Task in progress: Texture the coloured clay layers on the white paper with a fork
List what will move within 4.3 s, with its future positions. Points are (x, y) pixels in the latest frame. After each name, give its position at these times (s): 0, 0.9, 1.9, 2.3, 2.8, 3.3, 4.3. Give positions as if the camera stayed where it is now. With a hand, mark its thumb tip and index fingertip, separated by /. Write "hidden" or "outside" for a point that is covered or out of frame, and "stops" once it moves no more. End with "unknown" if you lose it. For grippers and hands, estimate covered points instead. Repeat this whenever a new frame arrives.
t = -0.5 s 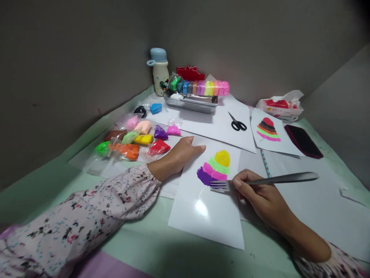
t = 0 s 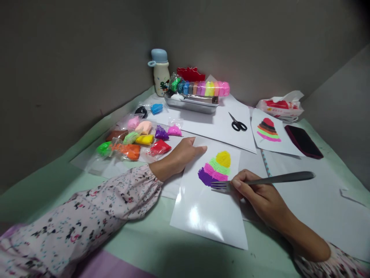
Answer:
metal fork: (264, 181) (277, 177) (268, 180) (272, 177) (267, 180) (278, 174) (277, 174)
right hand: (236, 181)/(238, 193) (246, 177)/(249, 190) (239, 179)/(240, 190) (244, 178)/(248, 191) (240, 181)/(242, 193) (251, 176)/(253, 187) (250, 175)/(251, 186)

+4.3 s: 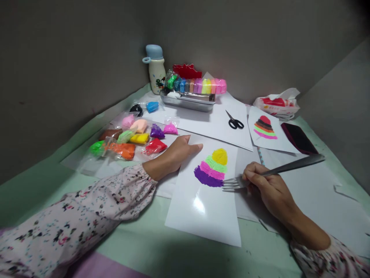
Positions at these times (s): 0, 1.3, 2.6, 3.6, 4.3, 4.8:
metal fork: (273, 171) (274, 170) (271, 170) (251, 162) (232, 161) (230, 165)
white paper with yellow, green, pink and purple clay layers: (205, 191) (204, 190) (204, 189) (199, 210) (201, 213) (202, 219)
left hand: (205, 146)/(198, 147) (205, 146)/(198, 145) (203, 144)/(197, 143) (214, 157)/(215, 159) (216, 164)/(217, 170) (217, 167)/(217, 174)
right hand: (247, 172)/(247, 184) (248, 170)/(247, 182) (248, 170)/(248, 183) (229, 164)/(224, 165) (219, 169)/(215, 173) (217, 173)/(215, 179)

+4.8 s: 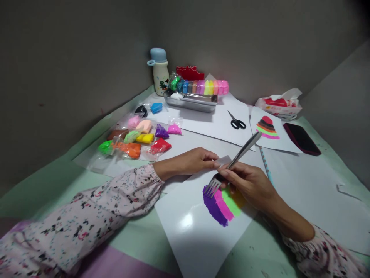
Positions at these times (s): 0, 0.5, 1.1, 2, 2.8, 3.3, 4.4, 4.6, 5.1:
metal fork: (233, 163) (228, 164) (235, 159) (225, 162) (225, 159) (230, 161) (234, 157) (233, 161) (236, 158)
left hand: (221, 165)/(221, 172) (221, 167)/(220, 174) (224, 166)/(221, 173) (220, 168)/(217, 175) (219, 166)/(211, 172) (221, 164)/(214, 173) (222, 165)/(217, 173) stops

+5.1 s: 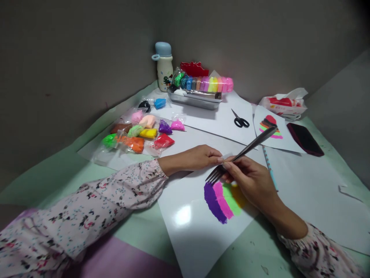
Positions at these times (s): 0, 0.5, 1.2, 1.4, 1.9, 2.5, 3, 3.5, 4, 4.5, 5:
metal fork: (240, 154) (233, 157) (235, 155) (243, 153) (264, 160) (265, 160) (262, 163) (255, 164) (254, 164) (258, 163) (255, 163)
white paper with yellow, green, pink and purple clay layers: (208, 210) (207, 210) (208, 210) (208, 210) (210, 198) stops
left hand: (226, 160)/(220, 169) (225, 161)/(219, 169) (226, 161)/(219, 170) (225, 161)/(219, 169) (221, 149)/(211, 155) (213, 149)/(209, 146) (212, 147)/(208, 141) (212, 148)/(212, 148) stops
right hand: (225, 165)/(223, 166) (221, 169)/(219, 170) (221, 167)/(221, 170) (226, 163)/(225, 164) (242, 158)/(241, 157) (236, 161)/(237, 160) (228, 163)/(227, 160) (224, 166)/(222, 164) stops

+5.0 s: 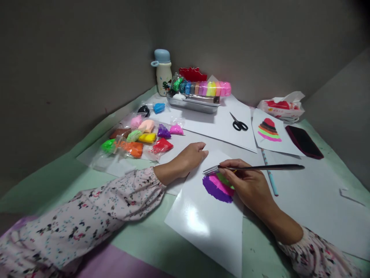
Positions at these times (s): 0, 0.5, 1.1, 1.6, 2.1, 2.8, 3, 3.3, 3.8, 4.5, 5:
metal fork: (253, 168) (257, 168) (256, 169) (257, 169) (259, 169) (263, 170) (271, 174) (280, 175) (269, 175) (274, 196) (271, 196)
white paper with yellow, green, pink and purple clay layers: (208, 203) (208, 204) (208, 203) (208, 204) (207, 205) (207, 206) (206, 207) (208, 211) stops
left hand: (211, 153)/(210, 151) (211, 152)/(208, 147) (210, 153)/(210, 154) (209, 153)/(211, 155) (210, 153)/(210, 152) (211, 153)/(212, 153) (216, 155)/(218, 158) (214, 163)/(217, 156) (203, 172)/(204, 165) stops
right hand: (223, 170)/(221, 168) (225, 168)/(223, 166) (224, 170)/(222, 169) (224, 170)/(222, 169) (225, 170)/(223, 168) (227, 169)/(226, 164) (233, 170)/(231, 165) (239, 170)/(238, 165) (231, 174)/(232, 168) (234, 186)/(229, 184) (233, 188)/(229, 188)

